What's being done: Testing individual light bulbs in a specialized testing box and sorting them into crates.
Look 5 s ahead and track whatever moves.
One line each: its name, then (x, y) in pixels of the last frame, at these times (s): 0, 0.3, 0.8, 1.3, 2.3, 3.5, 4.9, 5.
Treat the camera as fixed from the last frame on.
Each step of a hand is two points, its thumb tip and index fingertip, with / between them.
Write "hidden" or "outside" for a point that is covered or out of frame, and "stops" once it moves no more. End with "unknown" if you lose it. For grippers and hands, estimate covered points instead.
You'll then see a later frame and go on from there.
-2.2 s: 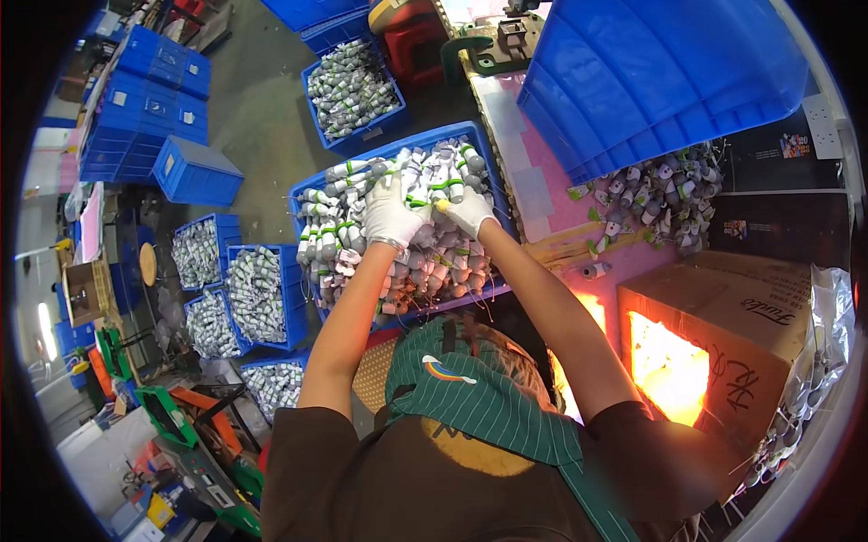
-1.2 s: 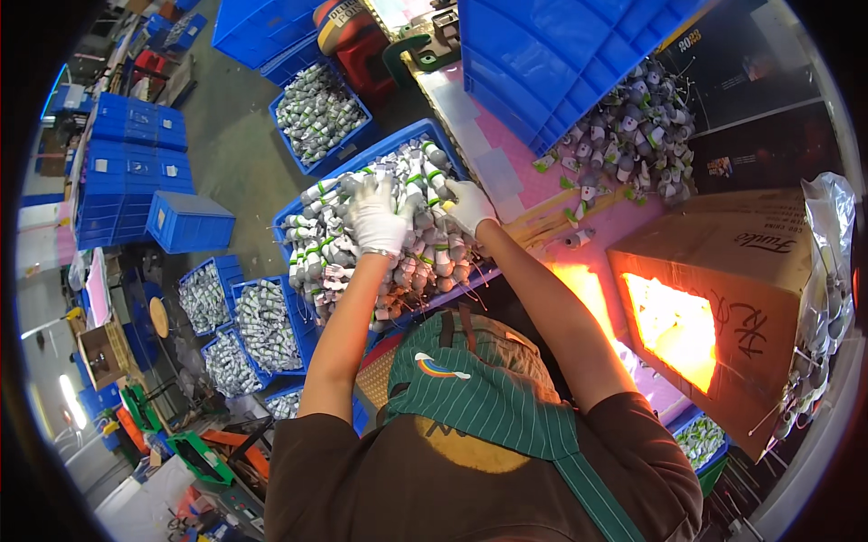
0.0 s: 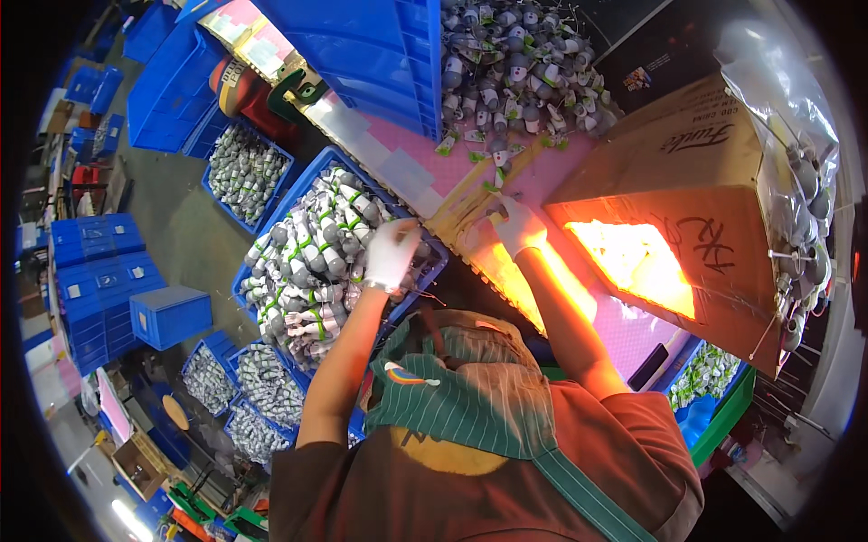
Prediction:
grey and white toy arm with wire: (404, 237) (482, 249) (498, 250) (508, 268) (498, 260) (516, 269) stops
left hand: (414, 232)/(412, 224) (488, 227)/(495, 230) (495, 235)/(496, 236) (513, 243)/(517, 244) (503, 256)/(505, 256) (520, 281)/(518, 262) (520, 278)/(520, 258) (522, 282)/(518, 264)
right hand: (500, 213)/(501, 199) (495, 245)/(496, 229) (510, 260)/(506, 254) (518, 322)/(510, 305) (529, 260)/(520, 264) (539, 269)/(530, 266) (528, 261)/(526, 254) (530, 267)/(528, 258)

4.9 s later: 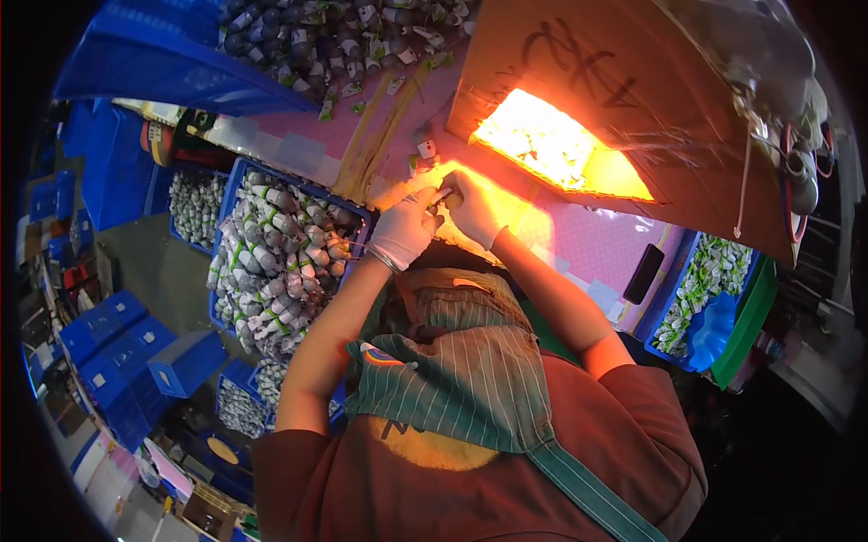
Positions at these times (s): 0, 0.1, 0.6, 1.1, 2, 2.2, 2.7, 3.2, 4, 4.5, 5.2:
grey and white toy arm with wire: (435, 203) (437, 204) (422, 214) (425, 223) (468, 203) (470, 200) (476, 218) (469, 211) (487, 219) (481, 216) (473, 221)
white toy forearm shell: hidden hidden hidden hidden (499, 174) (494, 171) (507, 182) (494, 182) (512, 189) (507, 182) (501, 193)
small green and white plastic piece: hidden hidden hidden hidden hidden hidden hidden hidden (585, 202) (526, 227) (473, 231)
left hand: (438, 212)/(431, 191) (441, 216)/(432, 199) (435, 206)/(433, 200) (438, 214)/(432, 208) (477, 216)/(473, 200) (477, 208)/(473, 188) (487, 223)/(484, 217) (477, 222)/(469, 213) (492, 228)/(486, 223) (484, 237)/(484, 212) (471, 236)/(473, 207)
right hand: (444, 192)/(440, 185) (452, 198)/(448, 189) (534, 142)/(532, 155) (515, 111)/(516, 110) (480, 187)/(485, 174) (481, 183)/(486, 173) (494, 234)/(479, 221) (530, 226)/(534, 212) (580, 198)/(588, 190) (531, 226)/(532, 220) (479, 224)/(476, 214)

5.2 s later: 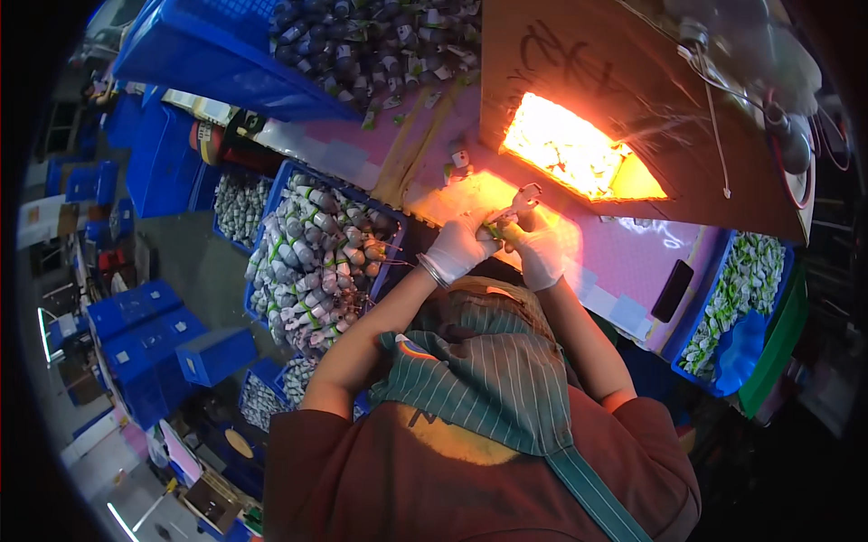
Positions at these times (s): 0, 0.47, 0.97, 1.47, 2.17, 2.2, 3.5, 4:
grey and white toy arm with wire: (499, 224) (485, 225) (485, 234) (457, 239) (406, 183) (410, 178) (467, 193) (467, 193)
grey and white toy arm with wire: (458, 164) (458, 164) (458, 164) (458, 164) (458, 164) (458, 164) (503, 233) (527, 224)
white toy forearm shell: (526, 198) (512, 197) (508, 216) (459, 189) (405, 162) (410, 157) (478, 175) (478, 175)
left hand: (498, 240)/(501, 213) (490, 242)/(494, 215) (489, 248)/(484, 226) (462, 249)/(462, 235) (414, 188)/(405, 173) (421, 181)/(410, 166) (511, 217)/(510, 211) (522, 232)/(522, 223)
right hand: (505, 226)/(503, 218) (493, 232)/(497, 212) (484, 228)/(486, 223) (475, 238)/(472, 235) (477, 184)/(483, 165) (475, 175)/(482, 157) (657, 287)/(672, 300) (662, 284)/(679, 295)

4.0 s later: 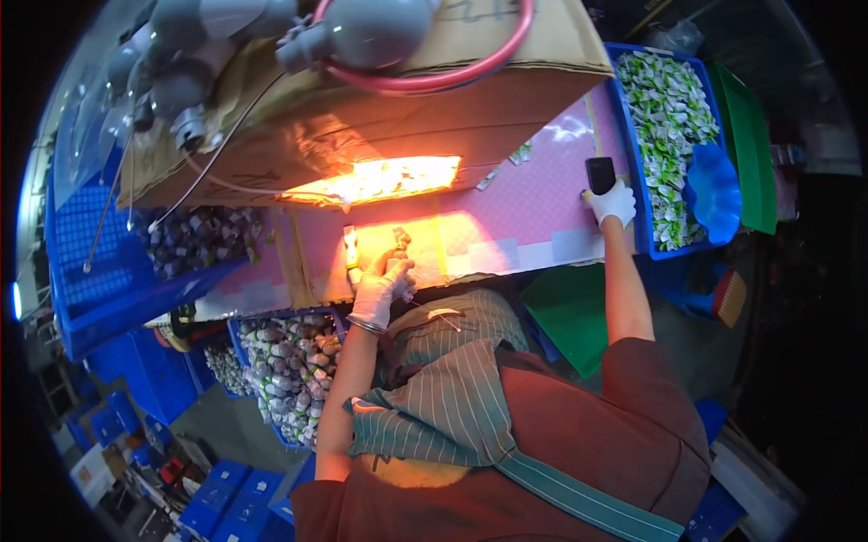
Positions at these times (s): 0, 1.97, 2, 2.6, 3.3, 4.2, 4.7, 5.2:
grey and white toy arm with wire: (400, 257) (353, 281) (353, 281) (351, 275) (343, 280) (369, 268) (385, 256) (380, 262)
white toy forearm shell: hidden hidden hidden hidden hidden (371, 235) (391, 224) (382, 223)
left hand: (405, 263)/(405, 253) (366, 286)/(354, 270) (366, 286)/(354, 270) (366, 280)/(352, 262) (357, 283)/(351, 271) (380, 270)/(379, 258) (394, 264)/(379, 241) (393, 264)/(387, 261)
right hand: (589, 192)/(615, 189) (364, 272)/(368, 276) (364, 273)/(369, 276) (357, 267)/(346, 261) (383, 124)/(377, 122) (376, 249)/(371, 232) (385, 240)/(388, 229) (493, 187)/(484, 180)

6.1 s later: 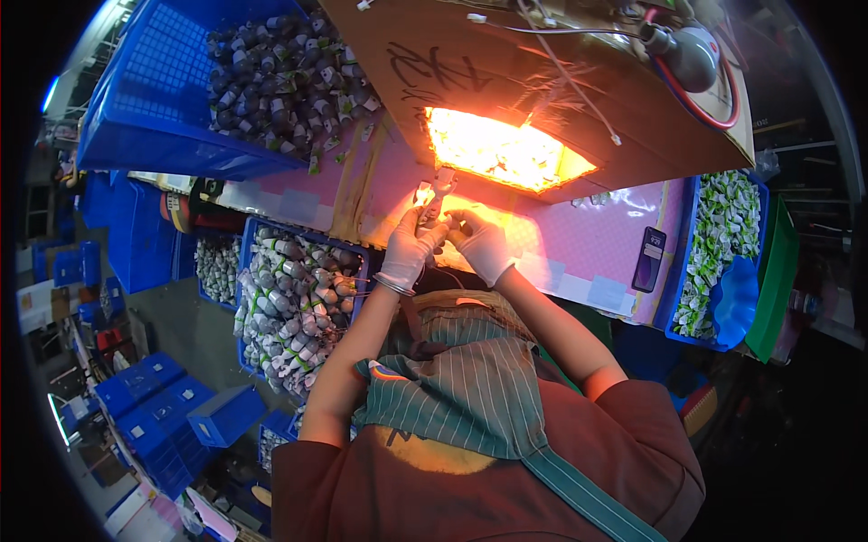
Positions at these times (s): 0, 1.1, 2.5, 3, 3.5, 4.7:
grey and white toy arm with wire: hidden hidden hidden hidden (363, 186) (404, 221)
white toy forearm shell: (443, 182) (445, 214) (434, 193) stops
left hand: (447, 225)/(437, 211) (428, 236)/(423, 212) (406, 177)/(394, 172) (357, 114)/(348, 111) (371, 180)/(370, 170) (412, 229)/(405, 214)
right hand: (447, 232)/(451, 216) (462, 182)/(438, 223) (468, 224)/(467, 207) (475, 221)/(477, 211) (433, 202)/(428, 204) (423, 205)/(415, 203)

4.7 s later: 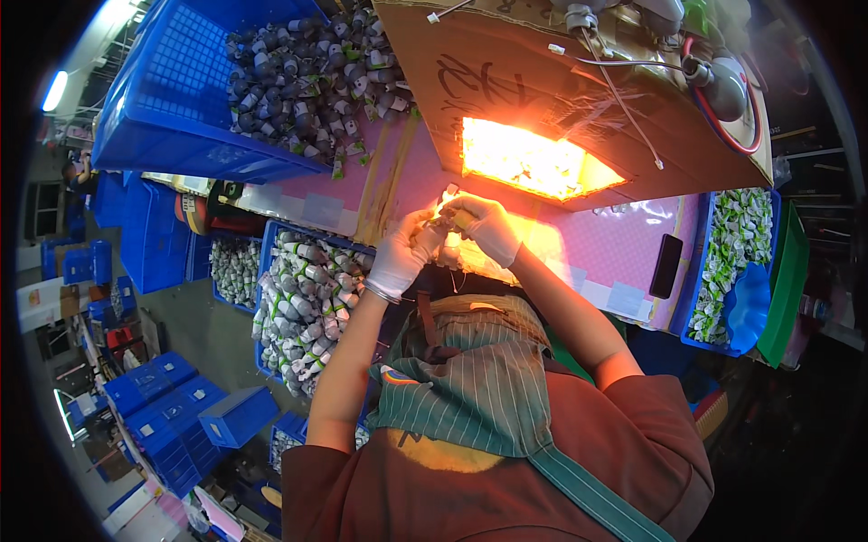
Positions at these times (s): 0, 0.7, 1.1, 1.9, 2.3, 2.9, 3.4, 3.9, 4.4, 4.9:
grey and white toy arm with wire: (433, 228) (437, 224) (438, 219) (432, 238) (425, 244) (448, 236) (467, 231) (471, 223) (434, 246) (421, 259)
left hand: (441, 236)/(434, 221) (441, 238)/(432, 220) (447, 233)/(440, 222) (442, 229)/(442, 219) (431, 239)/(429, 223) (460, 233)/(458, 219) (478, 237)/(474, 228) (482, 238)/(474, 217) (449, 241)/(444, 230) (429, 251)/(423, 229)
right hand: (452, 213)/(444, 210) (451, 222)/(447, 220) (449, 212)/(447, 204) (520, 121)/(523, 118) (527, 136)/(531, 132) (480, 207)/(483, 204) (487, 206)/(496, 203) (488, 206)/(485, 202) (473, 204)/(481, 207) (470, 195)/(476, 195)

